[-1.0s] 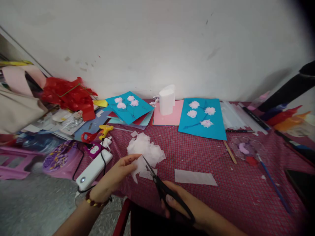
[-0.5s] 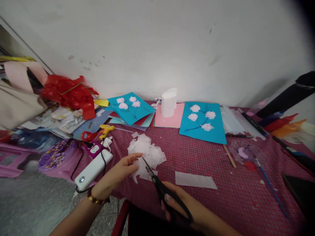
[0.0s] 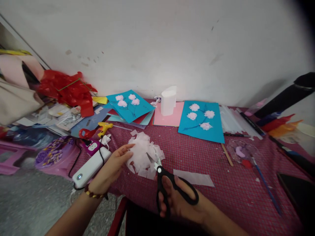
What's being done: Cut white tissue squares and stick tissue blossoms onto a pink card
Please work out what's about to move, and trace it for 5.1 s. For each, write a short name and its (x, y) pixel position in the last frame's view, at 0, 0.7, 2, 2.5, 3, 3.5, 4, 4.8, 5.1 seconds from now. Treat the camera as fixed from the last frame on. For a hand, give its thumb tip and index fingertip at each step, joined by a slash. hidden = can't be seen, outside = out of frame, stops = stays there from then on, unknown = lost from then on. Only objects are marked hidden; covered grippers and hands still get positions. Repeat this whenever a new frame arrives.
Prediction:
black-handled scissors: (160, 172) (155, 185) (154, 179) (157, 176) (155, 184) (155, 184) (157, 178) (161, 186) (157, 187)
white tissue strip: (138, 155) (133, 158) (135, 166) (131, 166) (135, 174) (137, 168) (131, 164) (134, 175) (136, 178)
left hand: (135, 154)/(135, 146) (131, 156)/(133, 146) (136, 163)/(139, 154) (135, 159)/(133, 158) (138, 166)/(139, 166) (138, 172)/(139, 172) (135, 162)/(140, 158) (141, 169)/(142, 169) (142, 172)/(142, 177)
right hand: (175, 178)/(160, 185) (167, 198)/(159, 202) (155, 197)/(151, 185) (163, 188)/(159, 192) (158, 205)/(151, 183) (161, 209)/(153, 183) (176, 185)/(156, 194) (168, 210)/(158, 185) (167, 216)/(157, 183)

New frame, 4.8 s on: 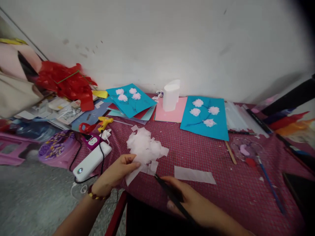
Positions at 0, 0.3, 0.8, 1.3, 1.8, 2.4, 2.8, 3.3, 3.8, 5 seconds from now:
black-handled scissors: (162, 183) (158, 183) (159, 181) (159, 180) (164, 175) (163, 162) (163, 164) (162, 179) (159, 185) (162, 173)
white tissue strip: (134, 171) (137, 174) (138, 174) (139, 173) (140, 170) (132, 164) (135, 156) (135, 166) (135, 175) (138, 155)
left hand: (141, 165)/(143, 165) (142, 168)/(142, 172) (144, 172)/(148, 169) (145, 171)/(149, 169) (146, 168)/(148, 168) (131, 153)/(135, 151) (135, 165)/(137, 148) (136, 170)/(144, 150) (138, 178)/(151, 157) (135, 155)/(134, 157)
right hand: (169, 207)/(159, 182) (167, 212)/(157, 179) (168, 208)/(160, 176) (169, 205)/(159, 176) (171, 192)/(162, 172) (176, 168)/(164, 173) (175, 177)/(166, 179) (172, 200)/(163, 184) (170, 202)/(162, 194) (174, 190)/(168, 189)

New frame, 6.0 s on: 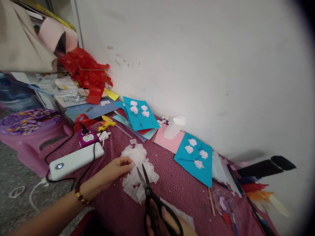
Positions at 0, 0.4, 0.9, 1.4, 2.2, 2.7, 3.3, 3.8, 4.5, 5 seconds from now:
black-handled scissors: (149, 193) (152, 192) (171, 196) (211, 228) outside (175, 231) (149, 196) (157, 187) (148, 202) (150, 194)
white tissue strip: (179, 213) (179, 213) (179, 213) (179, 213) (212, 231) (164, 204) (132, 184) (139, 167) (136, 184) (138, 185)
left hand: (134, 167)/(133, 167) (138, 175)/(147, 160) (140, 161)/(141, 153) (161, 212)/(163, 213) (186, 217)/(184, 216) (154, 191)/(145, 197) (141, 180)/(139, 186) (134, 172)/(130, 178) (136, 184)/(134, 187) (135, 184)/(133, 185)
right hand: (164, 206)/(146, 211) (168, 202)/(149, 206) (184, 226)/(168, 212) outside/(217, 232) outside outside/(172, 231) (153, 222)/(148, 193) (162, 207)/(153, 189) (152, 234)/(145, 201) (155, 214)/(146, 203)

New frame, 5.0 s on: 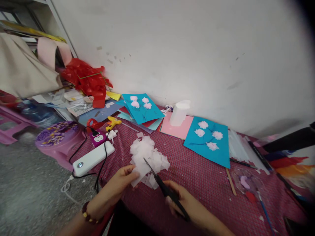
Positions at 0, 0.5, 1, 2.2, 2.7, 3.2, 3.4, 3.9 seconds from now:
black-handled scissors: (159, 180) (161, 188) (160, 183) (157, 183) (162, 179) (175, 183) (182, 191) (207, 197)
white tissue strip: (140, 173) (142, 169) (144, 172) (141, 164) hidden hidden hidden hidden
left hand: (143, 173)/(143, 174) (142, 166)/(142, 170) (147, 168)/(146, 174) (143, 171)/(146, 156) (138, 159)/(142, 149) (166, 181)/(166, 181) (182, 191)/(178, 191) (139, 151)/(140, 158)
right hand: (164, 198)/(157, 189) (170, 210)/(160, 195) (168, 201)/(159, 192) (165, 201)/(157, 190) (179, 192)/(166, 195) (184, 208)/(180, 184) (195, 221)/(191, 191) (218, 230)/(211, 206)

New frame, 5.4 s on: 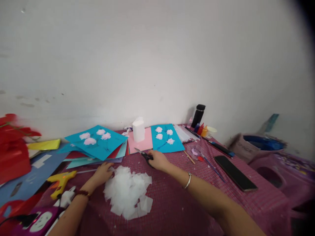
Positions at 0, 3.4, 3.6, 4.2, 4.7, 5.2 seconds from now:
black-handled scissors: (145, 155) (147, 140) stops
blue card with four tissue blossoms: (165, 138) (174, 130) (172, 131) (141, 156) (147, 160) (146, 158)
right hand: (149, 161)/(148, 157) (185, 144)/(186, 144) (187, 149)/(186, 149) (172, 166)/(167, 165) (171, 170)/(169, 168) (173, 165)/(169, 164)

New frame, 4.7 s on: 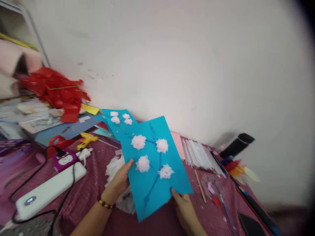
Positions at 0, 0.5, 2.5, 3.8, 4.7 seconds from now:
blue card with four tissue blossoms: (152, 162) (153, 160) (163, 185) (160, 187) (159, 189)
left hand: (134, 159)/(139, 155) (145, 175)/(146, 162) (151, 178)/(154, 175) (154, 179)/(155, 176) (153, 182)/(155, 179)
right hand: (173, 188)/(170, 184) (177, 185)/(173, 181) (173, 178)/(172, 175) (176, 190)/(174, 190) (173, 195)/(173, 195)

